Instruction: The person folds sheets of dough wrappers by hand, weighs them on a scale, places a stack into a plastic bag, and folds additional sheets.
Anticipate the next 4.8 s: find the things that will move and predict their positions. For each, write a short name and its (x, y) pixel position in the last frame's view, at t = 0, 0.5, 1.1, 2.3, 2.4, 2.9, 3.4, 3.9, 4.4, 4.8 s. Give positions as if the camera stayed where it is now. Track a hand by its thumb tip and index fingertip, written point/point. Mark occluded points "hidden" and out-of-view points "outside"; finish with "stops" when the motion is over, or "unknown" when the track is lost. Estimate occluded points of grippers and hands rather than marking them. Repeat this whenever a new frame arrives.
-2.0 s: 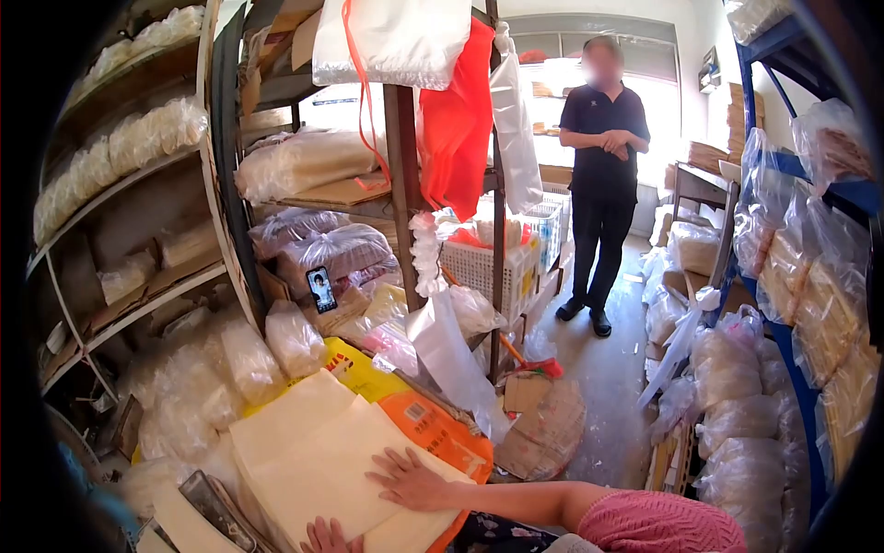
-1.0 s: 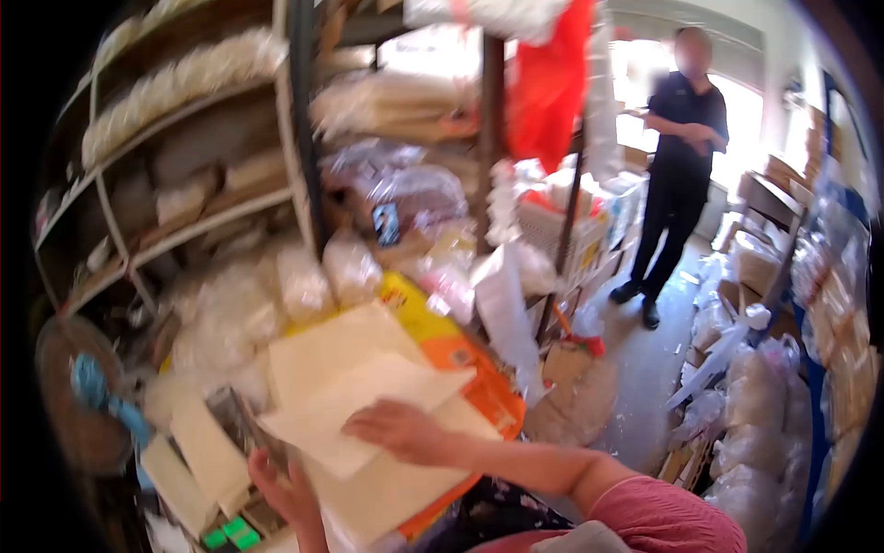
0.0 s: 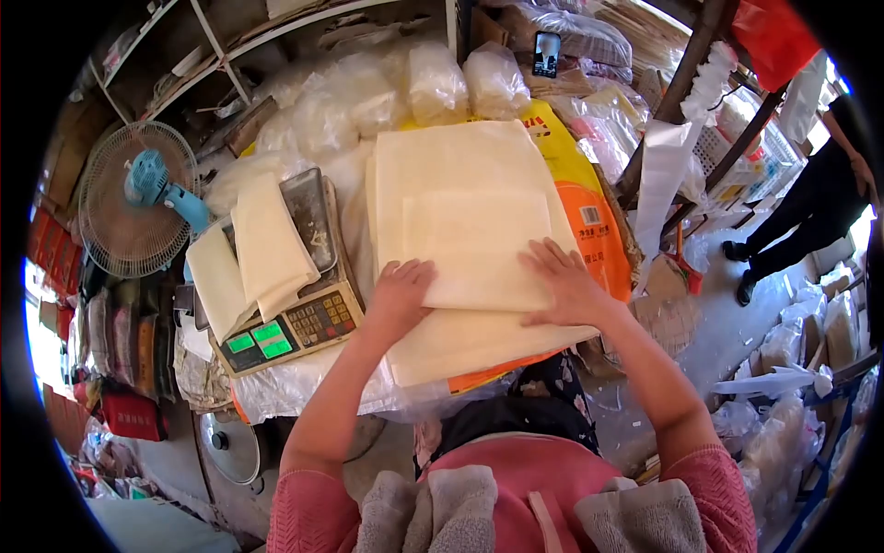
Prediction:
pale dough wrapper sheet: (478, 252) (489, 247) (439, 257) (267, 239) stops
pale dough wrapper sheet: hidden hidden (480, 196) (469, 249) (471, 255) (476, 245) (480, 245) (419, 215) (476, 270) (475, 259)
left hand: (436, 306)/(432, 274) (448, 255)/(426, 224) (428, 284)/(395, 256) (375, 348)/(374, 303) (395, 353)/(398, 318) (444, 310)/(428, 267) (449, 318)/(455, 281) (422, 317)/(363, 267) (428, 320)/(402, 285) (433, 325)/(429, 288)
right hand: (533, 304)/(529, 247) (536, 246)/(552, 230) (477, 303)/(481, 268) (509, 332)/(494, 319) (527, 359)/(514, 347) (511, 196)/(516, 186) (530, 307)/(510, 304) (530, 313)/(505, 274) (544, 301)/(547, 294) (533, 309)/(525, 255)

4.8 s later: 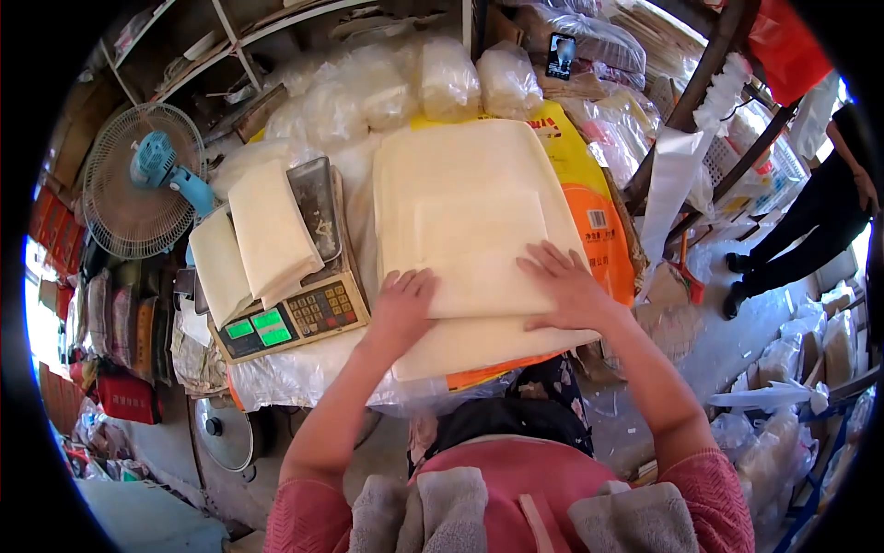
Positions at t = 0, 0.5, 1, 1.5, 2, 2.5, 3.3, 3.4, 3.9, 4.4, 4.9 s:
pale dough wrapper sheet: (481, 256) (491, 242) (480, 244) (303, 203) (269, 225) stops
pale dough wrapper sheet: hidden hidden hidden (428, 223) (428, 223) (448, 259) (445, 250) (449, 247) (460, 232) (513, 74) (480, 243)
left hand: (434, 320)/(433, 282) (448, 247)/(429, 217) (458, 255)/(438, 226) (302, 252)/(259, 216) (307, 286)/(298, 278) (389, 367)/(387, 359) (412, 353)/(408, 319) (412, 356)/(404, 320) (448, 303)/(431, 266) (464, 297)/(435, 260) (410, 316)/(414, 308)
right hand: (537, 309)/(531, 255) (536, 234)/(553, 228) (537, 231)/(555, 202) (443, 276)/(443, 232) (461, 353)/(451, 329) (423, 368)/(421, 359) (423, 338)/(419, 316) (430, 327)/(431, 311) (470, 315)/(458, 287) (581, 143)/(567, 113) (589, 351)/(573, 329)

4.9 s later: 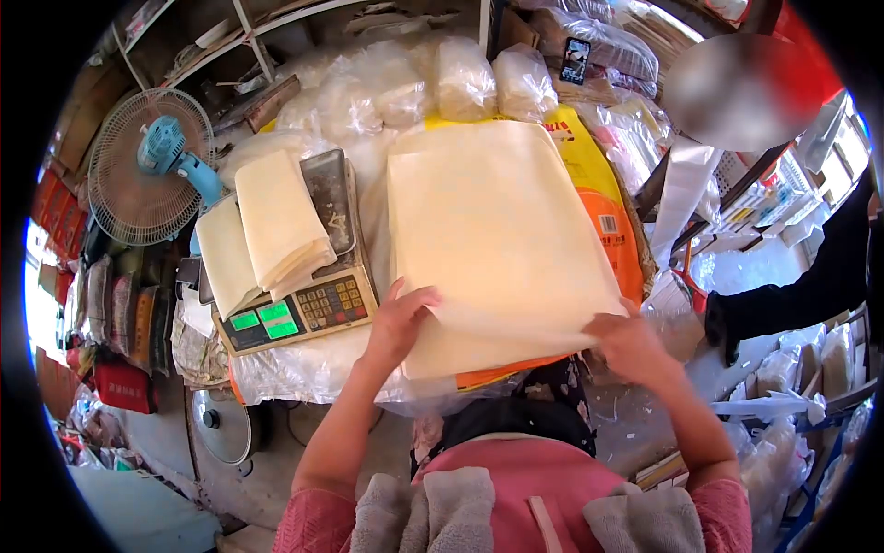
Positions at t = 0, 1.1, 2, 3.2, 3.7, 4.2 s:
pale dough wrapper sheet: (500, 242) (495, 243) (502, 265) (510, 249) (457, 246) (271, 213)
left hand: (424, 313)/(428, 305) (471, 322)/(453, 278) (433, 329)/(433, 308) (477, 253)/(452, 219) (461, 283)/(425, 251) (261, 248)/(238, 225)
right hand: (601, 354)/(586, 332) (548, 285)/(548, 250) (555, 327)/(550, 310) (551, 241)/(566, 207) (503, 304)/(513, 263) (494, 320)/(494, 283)

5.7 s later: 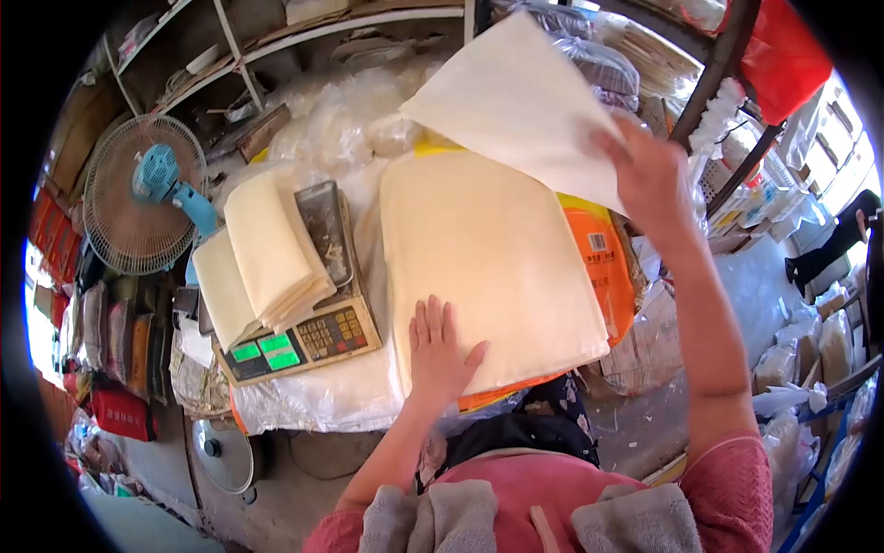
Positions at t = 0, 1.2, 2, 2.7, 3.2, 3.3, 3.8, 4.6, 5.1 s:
pale dough wrapper sheet: (525, 111) (510, 256) (510, 334) (496, 265) (503, 256) (515, 252) (482, 284) (483, 276) (491, 272)
left hand: (481, 346)/(446, 305) (422, 289)/(422, 278) (396, 346)/(401, 341) (468, 332)/(452, 294) (421, 332)/(424, 313) (433, 322)/(433, 299) (427, 345)/(419, 328) (427, 330)/(420, 312) (451, 276)/(431, 248)
right hand: (594, 168)/(583, 145) (645, 291)/(639, 285) (646, 355)/(643, 325) (570, 265)/(582, 240) (507, 312)/(500, 276) (494, 314)/(475, 279) (549, 342)/(545, 327) (549, 333)/(539, 291) (533, 260)/(542, 229)

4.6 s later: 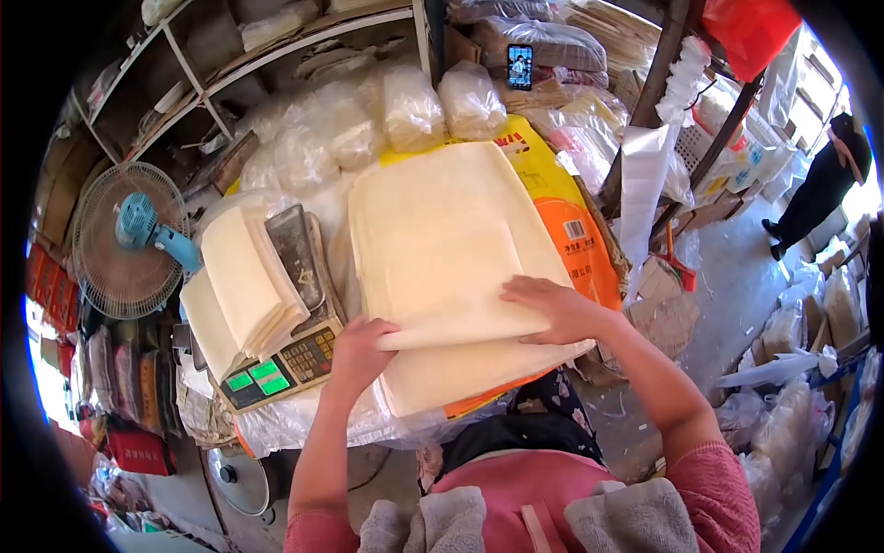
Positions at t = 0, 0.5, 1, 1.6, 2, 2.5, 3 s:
pale dough wrapper sheet: (449, 283) (459, 277) (460, 278) (217, 263) (230, 276) (246, 284) (246, 284)
left hand: (400, 344)/(392, 327) (420, 286)/(399, 260) (434, 317)/(420, 293) (233, 307)/(204, 273) (230, 310)/(212, 289) (245, 309)/(245, 283) (303, 373)/(297, 341)
right hand: (523, 335)/(509, 292) (499, 261)/(506, 227) (512, 282)/(524, 260) (457, 320)/(453, 293) (477, 332)/(470, 316) (437, 390)/(429, 380) (423, 398)/(426, 395)

